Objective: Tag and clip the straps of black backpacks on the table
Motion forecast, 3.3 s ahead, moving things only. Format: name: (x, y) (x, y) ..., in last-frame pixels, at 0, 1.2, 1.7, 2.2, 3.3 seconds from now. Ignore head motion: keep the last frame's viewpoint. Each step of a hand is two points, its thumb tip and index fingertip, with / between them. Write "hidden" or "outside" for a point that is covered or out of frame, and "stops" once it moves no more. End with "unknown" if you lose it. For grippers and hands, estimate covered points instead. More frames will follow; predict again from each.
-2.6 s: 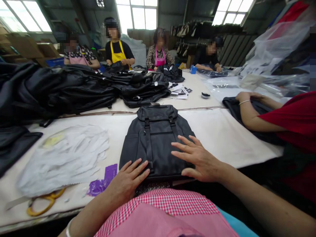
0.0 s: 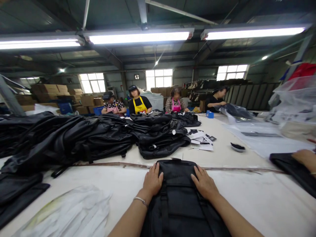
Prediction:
left hand: (162, 175)/(158, 165) (161, 175)/(157, 165) (161, 175)/(157, 164) (161, 167)/(157, 161) (175, 193)/(170, 173)

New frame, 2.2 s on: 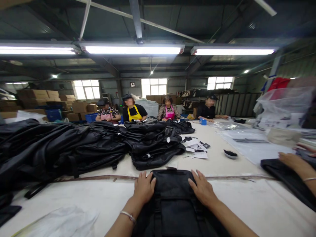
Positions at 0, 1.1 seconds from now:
left hand: (156, 177)/(153, 170) (170, 207)/(166, 184)
right hand: (191, 178)/(193, 170) (191, 207)/(189, 184)

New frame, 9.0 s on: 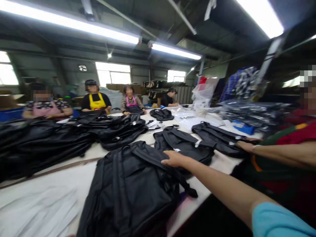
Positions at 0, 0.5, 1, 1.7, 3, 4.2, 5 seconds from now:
black backpack: (131, 191) (146, 157) (133, 186) (125, 194) (131, 181) (129, 172) (133, 180)
right hand: (162, 164)/(162, 155) (191, 167)/(201, 147) (202, 134)/(209, 123) (150, 161)/(151, 153) (142, 143)/(142, 143) (142, 139)/(143, 142) (137, 149)/(139, 144)

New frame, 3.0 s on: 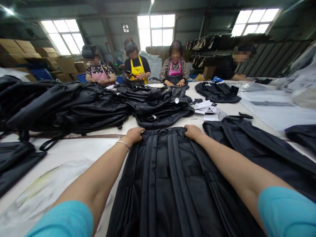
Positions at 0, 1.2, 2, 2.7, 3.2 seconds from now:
black backpack: (168, 184) (167, 174) (173, 189) stops
left hand: (141, 136)/(145, 131) (138, 132)/(140, 132) (148, 141)/(148, 135) (137, 216)/(140, 196) (73, 191)/(69, 187)
right hand: (186, 132)/(185, 130) (187, 126)/(187, 129) (179, 140)/(181, 131) (158, 152)/(154, 136) unknown

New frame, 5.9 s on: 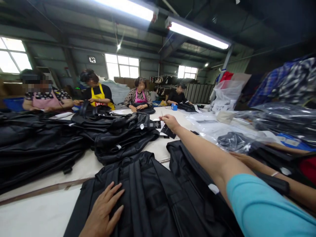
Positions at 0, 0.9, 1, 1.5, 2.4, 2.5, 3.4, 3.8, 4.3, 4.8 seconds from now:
black and white hang tags: (156, 124) outside outside outside (128, 195) (130, 194) (128, 195) stops
left hand: (120, 208)/(125, 192) outside/(112, 219) outside/(112, 219) outside (126, 161)/(127, 159) (127, 160)/(126, 160) (128, 163)/(129, 164) (123, 163)/(126, 165) (118, 149)/(121, 153) (116, 178)/(120, 181)
right hand: (162, 119)/(161, 121) (92, 220)/(96, 215) (96, 226)/(97, 222) (104, 214)/(109, 213) (126, 168)/(122, 166) (127, 169)/(124, 168) (127, 166)/(126, 164) (129, 169)/(126, 168) (122, 173)/(121, 175) (123, 181)/(124, 170)

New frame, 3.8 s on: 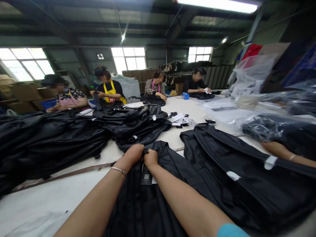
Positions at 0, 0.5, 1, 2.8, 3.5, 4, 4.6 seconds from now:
black and white hang tags: (147, 176) (147, 177) (147, 175) (147, 176) (149, 174) (141, 168) (141, 168)
left hand: (141, 150)/(143, 152) (135, 138)/(138, 141) (137, 162)/(140, 164) (143, 171)/(138, 173) (137, 169)/(137, 175) (132, 183)/(139, 177) (136, 171)/(139, 165)
right hand: (146, 155)/(144, 154) (140, 158)/(140, 160) (143, 164)/(142, 155) unknown

